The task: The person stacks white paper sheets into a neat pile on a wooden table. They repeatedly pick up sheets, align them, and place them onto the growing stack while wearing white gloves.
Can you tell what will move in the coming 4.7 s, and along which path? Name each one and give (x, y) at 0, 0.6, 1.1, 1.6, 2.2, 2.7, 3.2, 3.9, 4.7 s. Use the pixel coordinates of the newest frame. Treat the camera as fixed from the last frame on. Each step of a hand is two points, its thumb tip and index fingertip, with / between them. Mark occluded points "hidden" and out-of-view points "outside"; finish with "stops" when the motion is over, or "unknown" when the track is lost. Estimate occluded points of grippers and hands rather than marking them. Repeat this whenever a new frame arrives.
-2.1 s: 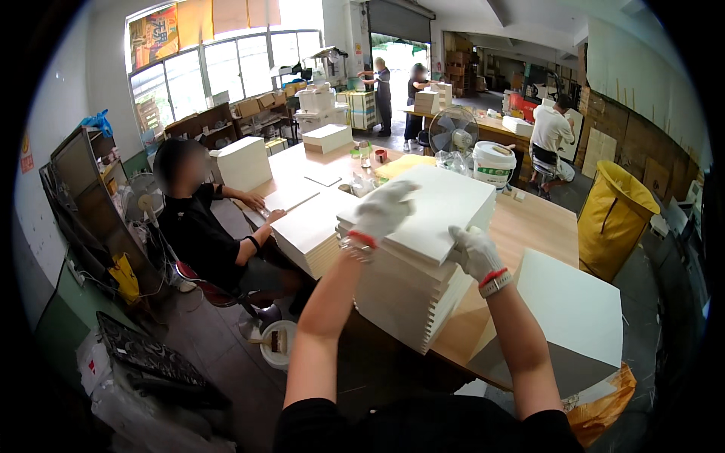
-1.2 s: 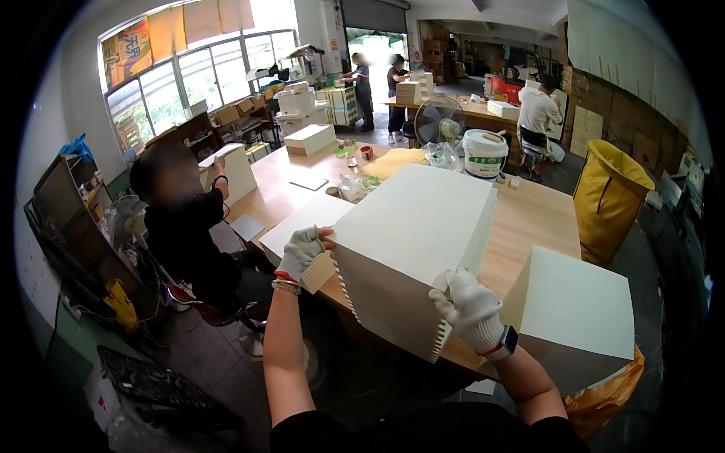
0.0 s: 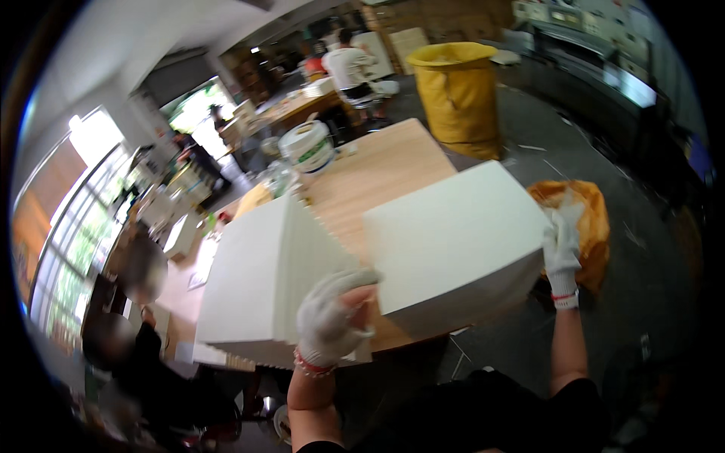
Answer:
bundle of white paper sheets: (455, 236) (444, 227) stops
left hand: (364, 303)/(369, 288) (494, 256)/(495, 249) (494, 263)/(488, 247) (498, 265)/(504, 239) (494, 256)/(503, 237) (491, 257)/(506, 232) (495, 259)/(507, 233) (497, 258)/(509, 234) (491, 256)/(508, 236)
right hand: (542, 232)/(548, 224) (519, 209)/(530, 211) (532, 213)/(535, 196) (532, 211)/(533, 197) (532, 207)/(533, 203) (531, 211)/(534, 199) (532, 211)/(535, 200) stops

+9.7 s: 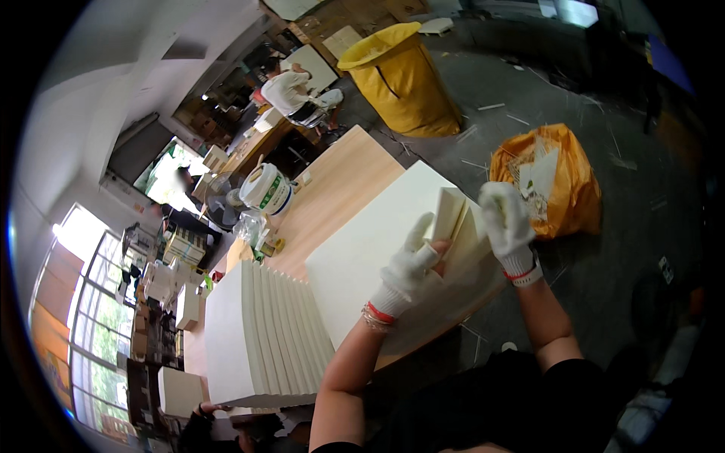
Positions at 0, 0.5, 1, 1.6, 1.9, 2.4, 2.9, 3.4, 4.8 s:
bundle of white paper sheets: (383, 247) (389, 248) (256, 251) (231, 253) (182, 218) (193, 273) (238, 328) (236, 338) (230, 329)
left hand: (441, 269)/(448, 242) (448, 256)/(451, 224) (250, 286)/(208, 274) (208, 277)/(172, 273) (197, 304)/(153, 311) (206, 255)/(169, 235) (228, 379)/(222, 371) (229, 389)/(222, 378) (392, 346)/(388, 329)
right hand: (482, 211)/(483, 199) (467, 247)/(462, 234) (388, 307)/(380, 294) (366, 347)/(351, 325) (306, 325)/(291, 285) (259, 303)/(248, 281) (272, 360)/(266, 330) (279, 375)/(265, 345) (522, 205)/(521, 194)

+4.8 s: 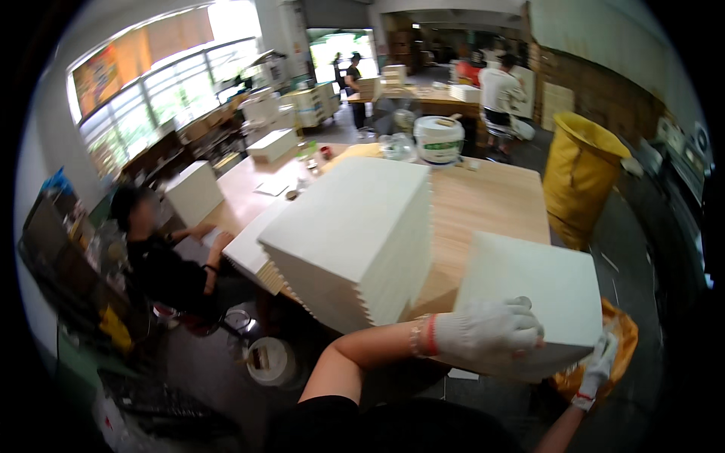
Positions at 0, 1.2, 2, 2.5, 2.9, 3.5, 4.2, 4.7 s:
left hand: (516, 352)/(533, 337) (547, 335)/(558, 316) (548, 338)/(568, 321) stops
right hand: (602, 341)/(606, 334) (602, 312)/(607, 303) (601, 312)/(609, 304) (604, 310)/(605, 308) (604, 310)/(605, 309) (602, 312)/(607, 307) stops

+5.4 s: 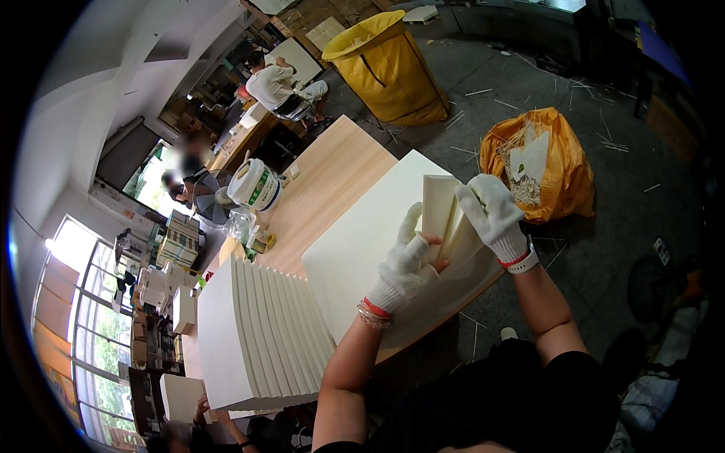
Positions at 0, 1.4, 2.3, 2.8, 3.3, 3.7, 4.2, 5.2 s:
left hand: (438, 260)/(442, 238) (441, 269)/(444, 241) (442, 266)/(444, 239) (432, 261)/(446, 240) (437, 261)/(444, 239) (443, 266)/(443, 240) (439, 266)/(443, 242) (449, 240)/(445, 207)
right hand: (465, 203)/(461, 188) (466, 203)/(460, 190) (470, 198)/(466, 189) (469, 197)/(469, 195) (470, 199)/(470, 196) (468, 195)/(473, 195) (468, 194)/(473, 197) (456, 240)/(450, 224)

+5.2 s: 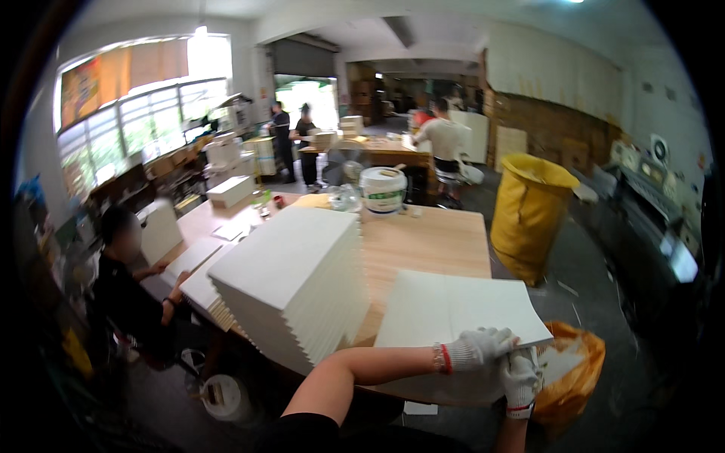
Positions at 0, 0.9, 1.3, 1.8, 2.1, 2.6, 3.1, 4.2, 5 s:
bundle of white paper sheets: (459, 311) (365, 173) (318, 172) (286, 251) (283, 252) (282, 253) (296, 257) stops
left hand: (496, 351)/(516, 330) (349, 185)/(317, 140) (382, 186)/(377, 138) (222, 268)/(225, 258) (221, 276)/(223, 263) (217, 275)/(223, 268) (216, 314)/(213, 300) outside (119, 377)/(122, 379)
right hand: (500, 355)/(505, 343) (377, 329)/(400, 292) (348, 252)/(343, 237) (295, 292)/(315, 277) (284, 311)/(303, 291) (286, 312)/(298, 297) (309, 328)/(309, 314) (115, 411)/(116, 407) (93, 335)/(95, 340)

